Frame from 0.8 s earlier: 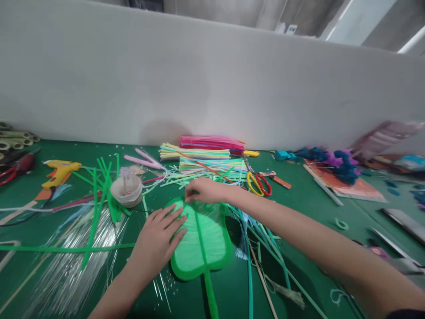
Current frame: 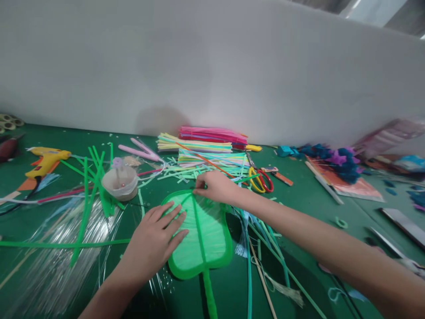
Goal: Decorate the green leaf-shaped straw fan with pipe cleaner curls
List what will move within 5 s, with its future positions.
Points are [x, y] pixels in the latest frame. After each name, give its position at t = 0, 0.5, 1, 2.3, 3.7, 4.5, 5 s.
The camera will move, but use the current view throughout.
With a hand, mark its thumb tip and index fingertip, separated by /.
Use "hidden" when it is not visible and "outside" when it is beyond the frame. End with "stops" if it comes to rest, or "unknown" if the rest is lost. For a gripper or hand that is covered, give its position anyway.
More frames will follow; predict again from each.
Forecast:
green pipe cleaner curl: [185, 201] [183, 200] [183, 199] [161, 235] stops
green pipe cleaner curl: hidden hidden hidden hidden [212, 201] [212, 199] [211, 216]
left hand: [185, 232]/[189, 215] [177, 228]/[189, 215] [177, 227]/[187, 214] [185, 211]/[191, 194] stops
right hand: [196, 192]/[197, 191] [195, 192]/[197, 192] [199, 189]/[196, 190] [200, 193]/[195, 195] [236, 219]/[213, 201] [223, 208]/[224, 211] [217, 211]/[221, 212]

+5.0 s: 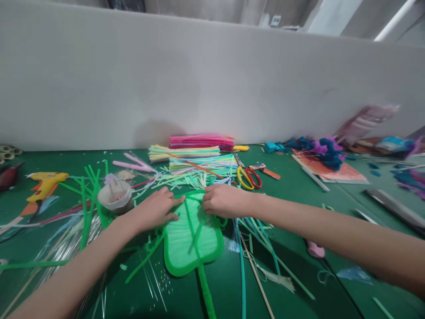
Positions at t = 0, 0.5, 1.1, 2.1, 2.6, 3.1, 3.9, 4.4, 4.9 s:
green pipe cleaner curl: [159, 241] [159, 240] [159, 241] [159, 240] [160, 240] [158, 241] [155, 247] [152, 244] [155, 208]
green pipe cleaner curl: [203, 218] [193, 216] [194, 213] [191, 208] [190, 205] [199, 190] [181, 199] [203, 178] [227, 209]
left hand: [177, 217]/[186, 200] [177, 217]/[185, 199] [178, 217]/[186, 199] [178, 216]/[185, 199] [179, 216]/[184, 193] [176, 210]/[176, 196] [159, 233]/[159, 230] [153, 211]/[151, 202] [163, 210]/[147, 206]
right hand: [207, 213]/[212, 212] [202, 213]/[204, 209] [201, 212]/[206, 210] [200, 210]/[201, 211] [198, 211]/[199, 212] [211, 198]/[208, 189] [190, 200]/[184, 193] [202, 181]/[202, 183] [224, 210]/[215, 204]

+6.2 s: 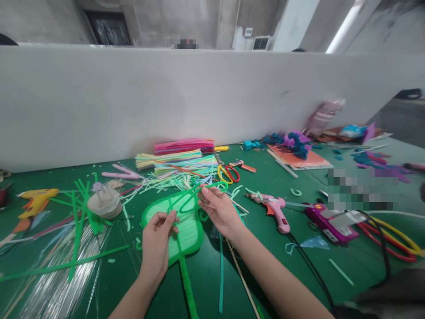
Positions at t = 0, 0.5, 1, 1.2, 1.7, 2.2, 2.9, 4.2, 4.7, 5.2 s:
green pipe cleaner curl: [199, 189] [199, 192] [201, 194] [200, 194] [196, 198] [194, 206] [186, 187] [171, 199] [181, 195] [198, 218]
left hand: [176, 211]/[172, 219] [192, 221]/[184, 232] [196, 226]/[190, 234] [197, 226]/[191, 230] [174, 208]/[174, 204] [183, 205]/[179, 205] [165, 177]/[171, 183] [163, 204]/[164, 200] [157, 203]/[156, 201] [143, 195]/[150, 191]
right hand: [203, 189]/[202, 188] [207, 187]/[209, 188] [209, 186]/[208, 184] [205, 190]/[207, 186] [198, 197]/[193, 194] [195, 201]/[190, 204] [184, 182]/[185, 189] [176, 197]/[175, 197] [179, 201]/[178, 195] [177, 196]/[178, 194]

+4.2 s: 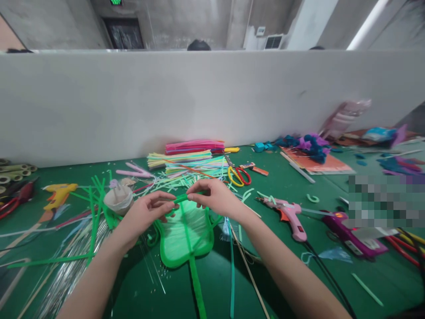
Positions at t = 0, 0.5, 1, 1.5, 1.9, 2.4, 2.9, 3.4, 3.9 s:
green pipe cleaner curl: [184, 198] [193, 196] [211, 220] [185, 198] [180, 200] [176, 208] [177, 212] [180, 213] [191, 240]
left hand: [177, 203]/[177, 200] [170, 202]/[169, 200] [157, 194]/[163, 190] [167, 203]/[172, 195] [162, 199]/[163, 195] [154, 196]/[156, 197] [156, 198]/[158, 196] [159, 203]/[160, 201] [175, 220]/[175, 219]
right hand: [189, 197]/[188, 197] [192, 201]/[190, 196] [191, 196]/[191, 194] [186, 199]/[188, 199] [181, 198]/[183, 198] [176, 207]/[178, 207] [172, 212]/[175, 208] [175, 211]/[176, 211] [173, 219]/[173, 222]

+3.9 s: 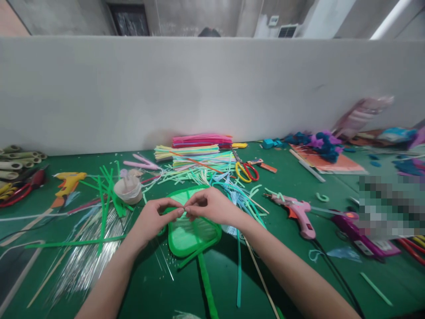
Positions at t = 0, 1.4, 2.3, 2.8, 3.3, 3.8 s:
green pipe cleaner curl: [201, 230] [194, 227] [212, 227] [216, 226] [214, 226] [217, 231]
scissors with yellow and red handles: [244, 168] [244, 168] [244, 168] [244, 168] [241, 169] [256, 163]
left hand: [185, 211]/[184, 210] [184, 207]/[182, 209] [187, 222]/[184, 225] [185, 219]/[183, 223] [183, 219]/[180, 220] [184, 222]/[182, 224]
right hand: [183, 210]/[183, 213] [187, 205]/[185, 205] [192, 210]/[188, 213] [241, 177]/[243, 171] [237, 172]/[239, 170] [243, 171]/[247, 165]

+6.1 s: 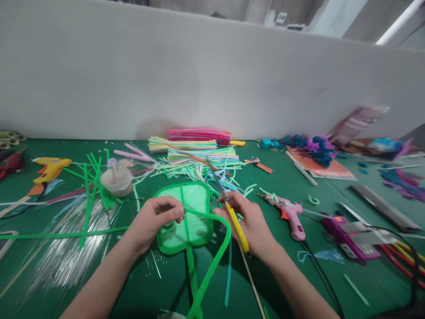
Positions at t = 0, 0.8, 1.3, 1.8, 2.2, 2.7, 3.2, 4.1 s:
green pipe cleaner curl: [219, 219] [225, 203] [222, 195] [222, 199] [201, 176] [191, 176] [189, 189] [189, 183]
scissors with yellow and red handles: [228, 206] [212, 226] [211, 229] [211, 228] [216, 220] [232, 176] [233, 179] [233, 179]
left hand: [185, 209]/[181, 216] [193, 211]/[191, 212] [193, 209]/[192, 211] [192, 208]/[191, 209] [172, 192]/[172, 196] [167, 189]/[166, 192] [162, 189]/[160, 191] [165, 203]/[169, 202]
right hand: [212, 215]/[220, 204] [203, 231]/[204, 216] [202, 229]/[205, 229] [199, 229]/[203, 225] [206, 226]/[211, 218] [233, 175]/[238, 168] [188, 190]/[187, 192] [193, 186]/[191, 188]

